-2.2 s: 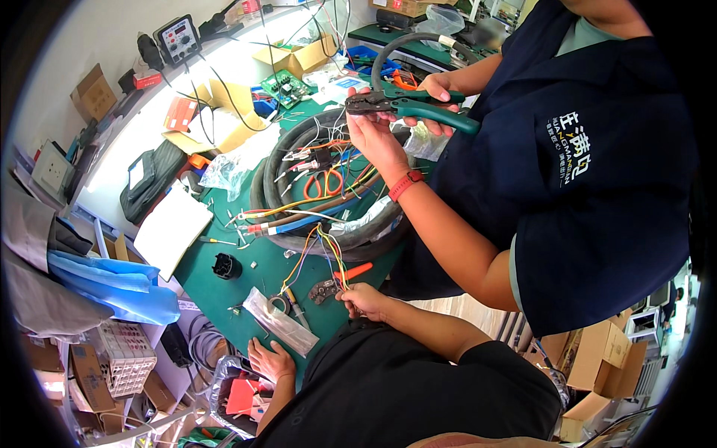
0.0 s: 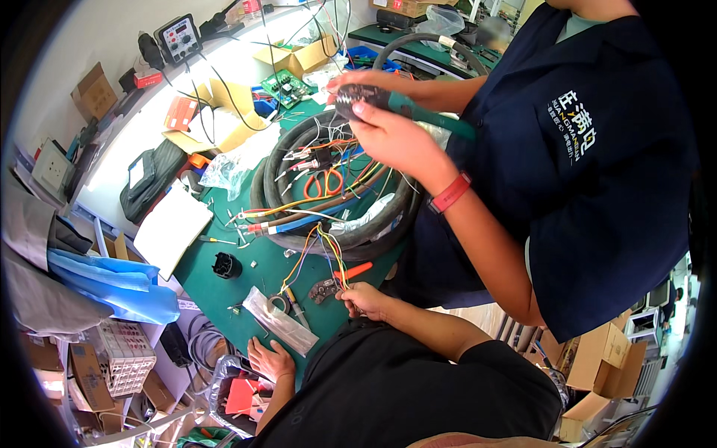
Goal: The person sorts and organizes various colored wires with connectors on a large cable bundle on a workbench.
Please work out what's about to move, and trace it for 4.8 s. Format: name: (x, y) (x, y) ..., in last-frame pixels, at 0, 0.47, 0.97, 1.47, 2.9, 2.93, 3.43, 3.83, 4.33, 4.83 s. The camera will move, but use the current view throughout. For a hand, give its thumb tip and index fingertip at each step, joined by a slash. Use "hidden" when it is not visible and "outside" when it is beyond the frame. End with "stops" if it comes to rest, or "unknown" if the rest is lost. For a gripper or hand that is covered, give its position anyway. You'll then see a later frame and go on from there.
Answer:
right hand: (342, 297)/(337, 299) (343, 297)/(337, 299) (343, 297)/(337, 299) (343, 297)/(337, 299) (344, 296)/(338, 298) (344, 296)/(338, 298) (347, 304)/(342, 305) (349, 305)/(342, 299) (336, 308)/(337, 300) (348, 307)/(358, 296)

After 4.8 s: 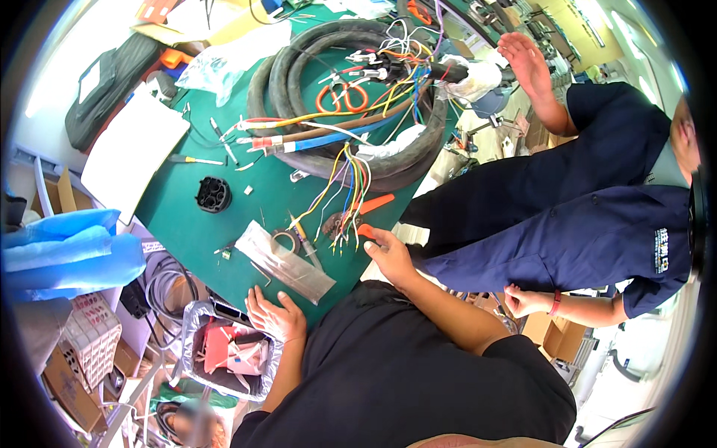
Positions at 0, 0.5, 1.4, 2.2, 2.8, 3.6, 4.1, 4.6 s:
right hand: (366, 245)/(372, 231) (372, 242)/(374, 229) (374, 243)/(375, 232) (382, 242)/(381, 232) (387, 241)/(386, 231) stops

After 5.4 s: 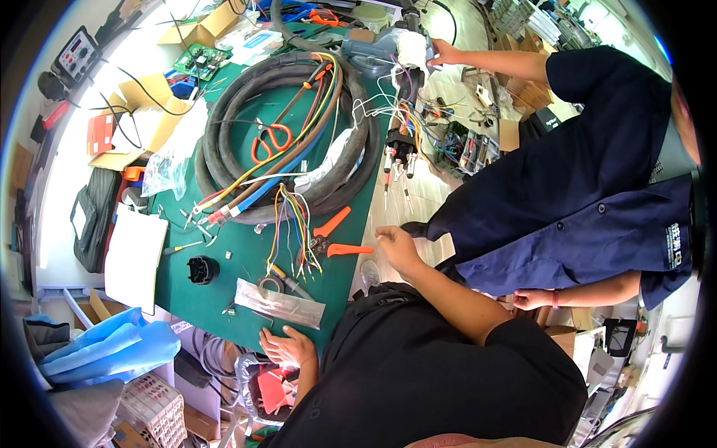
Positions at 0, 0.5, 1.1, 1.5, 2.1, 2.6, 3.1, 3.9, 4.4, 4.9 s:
left hand: (284, 328)/(263, 331) (282, 328)/(262, 329) (279, 326)/(259, 327) (279, 327)/(258, 329) (285, 329)/(263, 331) (285, 328)/(263, 330) (287, 328)/(264, 331) (280, 331)/(264, 331) (310, 320)/(302, 329) (298, 239)/(309, 228)
right hand: (380, 237)/(378, 232) (392, 233)/(390, 229) (399, 238)/(397, 232) (400, 240)/(397, 235) (399, 243)/(395, 237) (397, 242)/(393, 236) (382, 246)/(378, 242) (402, 207)/(399, 206) (409, 157)/(408, 162) (411, 167)/(410, 169)

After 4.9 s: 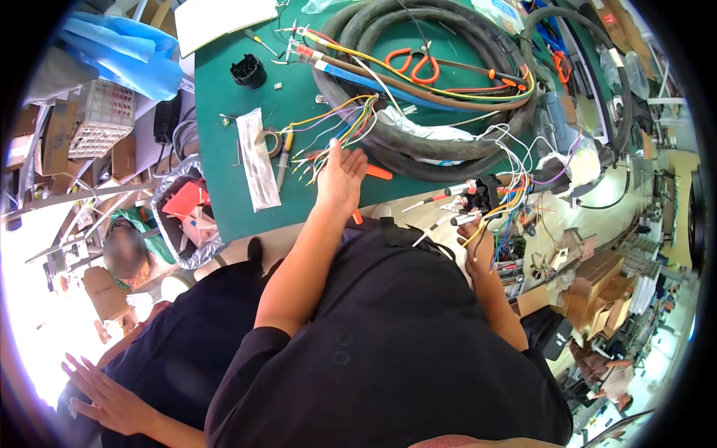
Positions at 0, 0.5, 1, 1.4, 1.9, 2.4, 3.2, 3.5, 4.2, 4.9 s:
bundle of thin colored wires: (336, 132) (328, 124) (321, 110) (324, 102) (329, 103) (322, 119) (351, 153) stops
left hand: (332, 144)/(352, 149) (307, 112)/(321, 112) (309, 97)/(316, 91) (311, 86)/(327, 84) (320, 89)/(335, 89) (299, 106)/(308, 104) (228, 40)/(207, 32) (217, 34)/(198, 30) (210, 42)/(192, 39) (213, 39)/(194, 33)
right hand: (467, 222)/(464, 221) (463, 236)/(460, 232) (465, 221)/(464, 215) (461, 218)/(465, 216) (455, 218)/(452, 218) (461, 218)/(455, 212) (453, 246)/(453, 251) stops

